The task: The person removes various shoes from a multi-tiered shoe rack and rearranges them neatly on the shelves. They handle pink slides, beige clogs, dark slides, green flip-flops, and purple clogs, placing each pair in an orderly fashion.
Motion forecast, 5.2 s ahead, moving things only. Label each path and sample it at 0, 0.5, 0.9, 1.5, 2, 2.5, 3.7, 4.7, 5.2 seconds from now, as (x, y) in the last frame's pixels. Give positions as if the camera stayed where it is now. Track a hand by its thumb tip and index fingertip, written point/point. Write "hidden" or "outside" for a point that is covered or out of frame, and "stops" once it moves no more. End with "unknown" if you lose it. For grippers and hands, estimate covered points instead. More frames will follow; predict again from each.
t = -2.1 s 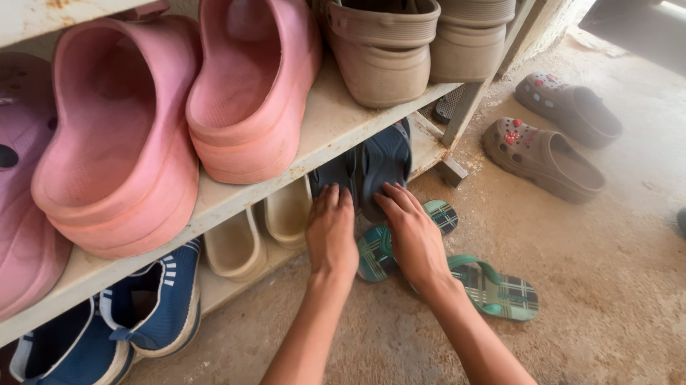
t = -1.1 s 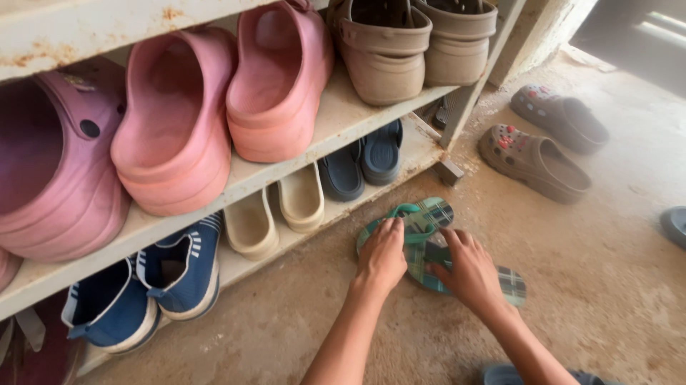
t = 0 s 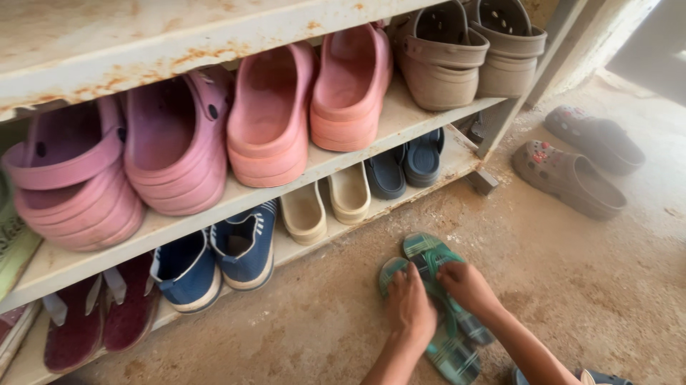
green plaid flip-flop: (431, 326) (352, 314) (351, 297) (350, 297) (361, 291) (366, 298) (336, 309) (346, 315) (302, 299)
green plaid flip-flop: (446, 284) (385, 297) (390, 289) (393, 285) (407, 302) (387, 303) (384, 311) (412, 305) (409, 251)
left hand: (425, 299)/(408, 262) (355, 280)/(353, 248) (371, 326)/(354, 290) (375, 338)/(335, 279) (377, 289)/(365, 277) (376, 293)/(375, 287) (365, 323)/(346, 304) (386, 296)/(368, 265) (365, 288)/(358, 246)
right hand: (440, 275)/(440, 280) (396, 290)/(395, 274) (386, 324)/(401, 284) (397, 321)/(403, 280) (410, 296)/(410, 278) (393, 295)/(387, 278) (392, 322)/(388, 296) (405, 304)/(399, 281) (381, 291)/(395, 240)

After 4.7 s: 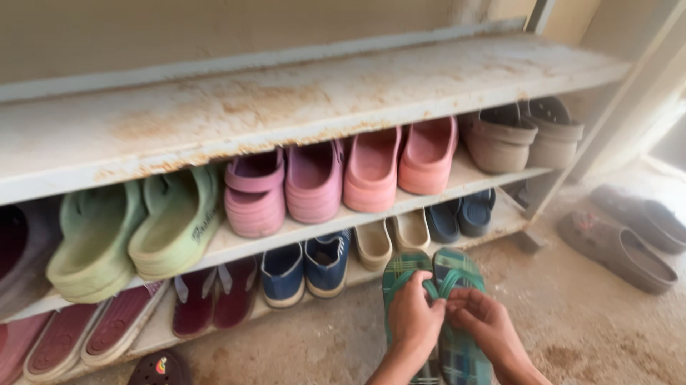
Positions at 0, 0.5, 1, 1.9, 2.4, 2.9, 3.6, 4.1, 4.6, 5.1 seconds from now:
green plaid flip-flop: (408, 312) (400, 272) (283, 202) (138, 152) (137, 148) (139, 139) (44, 139) (53, 135) stops
green plaid flip-flop: (462, 312) (464, 261) (380, 186) (212, 135) (202, 131) (201, 120) (157, 111) stops
dark brown clog with colorful charms: (160, 370) (160, 370) (160, 370) (160, 370) (160, 370) (160, 370) (160, 370) (160, 370) (160, 370) outside
left hand: (442, 300)/(429, 276) (443, 268)/(441, 241) (317, 156)/(315, 120) (139, 92)/(140, 88) (143, 106)/(143, 90) (154, 111)/(146, 84) (33, 129)/(18, 82) outside/(137, 379) outside (168, 370)/(169, 371)
right hand: (455, 313)/(449, 296) (441, 291)/(453, 256) (337, 202)/(354, 153) (145, 119)/(141, 101) (140, 126)/(127, 99) (132, 128)/(120, 105) (60, 147)/(31, 106) (184, 366)/(161, 340) (230, 317)/(217, 304) outside/(182, 369)

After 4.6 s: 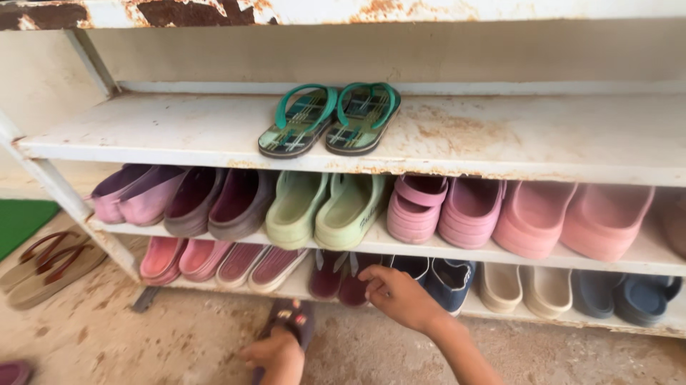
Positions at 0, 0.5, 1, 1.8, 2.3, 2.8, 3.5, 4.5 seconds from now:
dark brown clog with colorful charms: (285, 332) (306, 348) (295, 340) outside outside (233, 352) outside outside
purple clog with lettering charm: hidden outside outside outside outside (171, 384) outside outside
purple clog with lettering charm: (13, 373) (13, 373) (13, 373) (13, 373) (13, 373) (13, 373) (13, 373) outside
left hand: (277, 322)/(248, 332) (301, 311)/(299, 312) (232, 331)/(229, 326) outside outside (219, 371)/(221, 358) outside (66, 378)/(40, 376)
right hand: (370, 294)/(360, 278) (307, 349)/(308, 315) (306, 334)/(317, 303) outside/(145, 379) outside/(192, 369) (263, 342)/(269, 322) (156, 382)/(158, 362) (175, 382)/(176, 354)

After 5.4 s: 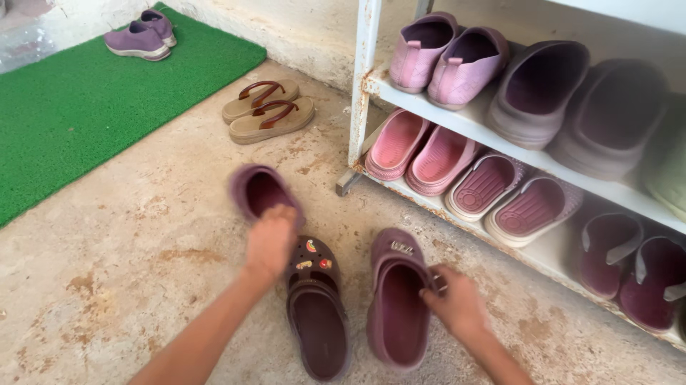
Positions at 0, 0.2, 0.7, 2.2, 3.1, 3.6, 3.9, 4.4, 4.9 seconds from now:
purple clog with lettering charm: (399, 298) (430, 284) (460, 335) (441, 317) (464, 339) (482, 326) (471, 326) (474, 331) (484, 333)
purple clog with lettering charm: (265, 200) (334, 219) (395, 309) (383, 304) (405, 299) (435, 305) (426, 304) (431, 311) (415, 321)
left hand: (287, 233)/(289, 223) (344, 277)/(356, 260) (398, 382)/(397, 368) (404, 313)/(393, 286) (425, 330)/(408, 295) (443, 292)/(443, 301) (426, 282)/(418, 285) (426, 291)/(429, 295) (442, 326)/(425, 318)
right hand: (425, 294)/(422, 276) (456, 280)/(455, 259) (490, 337)/(488, 314) (407, 345)/(424, 314) (433, 352)/(447, 335) (489, 318)/(483, 320) (487, 314)/(480, 316) (484, 320)/(481, 324) (461, 332)/(470, 329)

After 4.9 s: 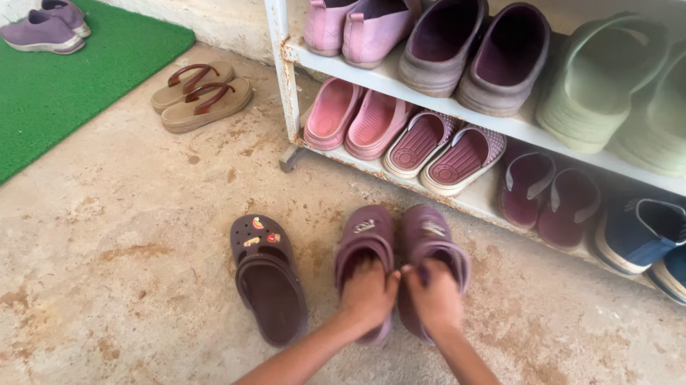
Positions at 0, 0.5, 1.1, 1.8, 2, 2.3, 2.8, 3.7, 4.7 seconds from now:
purple clog with lettering charm: (432, 269) (428, 269) (624, 176) outside outside outside outside outside outside
purple clog with lettering charm: (366, 269) (371, 267) (522, 196) outside outside outside outside outside hidden
left hand: (392, 270)/(379, 266) (397, 272)/(391, 264) (671, 308)/(577, 224) outside outside outside outside outside outside
right hand: (411, 272)/(420, 269) (400, 281)/(415, 260) (599, 237)/(670, 175) outside outside outside outside outside outside

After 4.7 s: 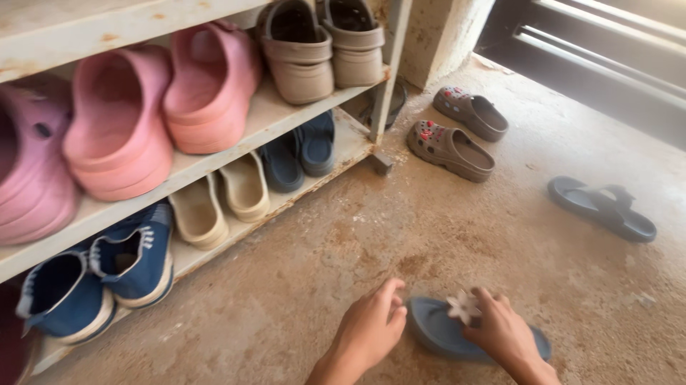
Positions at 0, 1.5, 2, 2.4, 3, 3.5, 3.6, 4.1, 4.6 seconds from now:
blue-grey flip-flop with white flower: (477, 332) (452, 255) (458, 257) (436, 261) (368, 270) (361, 278) (365, 278) (365, 282) (341, 178)
plain blue-grey flip-flop: (602, 209) (592, 199) (548, 222) (499, 257) (417, 267) (406, 278) (409, 278) (408, 282) (419, 175)
left hand: (400, 311)/(397, 286) (450, 245)/(456, 236) (450, 244)/(458, 233) (423, 251)/(435, 232) (347, 256)/(350, 240) (363, 258)/(364, 258) (361, 258)/(363, 257) (357, 269)/(360, 261) (374, 174)/(357, 135)
right hand: (468, 335)/(476, 291) (563, 216)/(578, 199) (530, 229)/(527, 222) (457, 260)/(459, 263) (389, 283)/(394, 270) (389, 290)/(394, 282) (393, 290)/(398, 277) (389, 281)/(400, 279) (406, 200)/(422, 199)

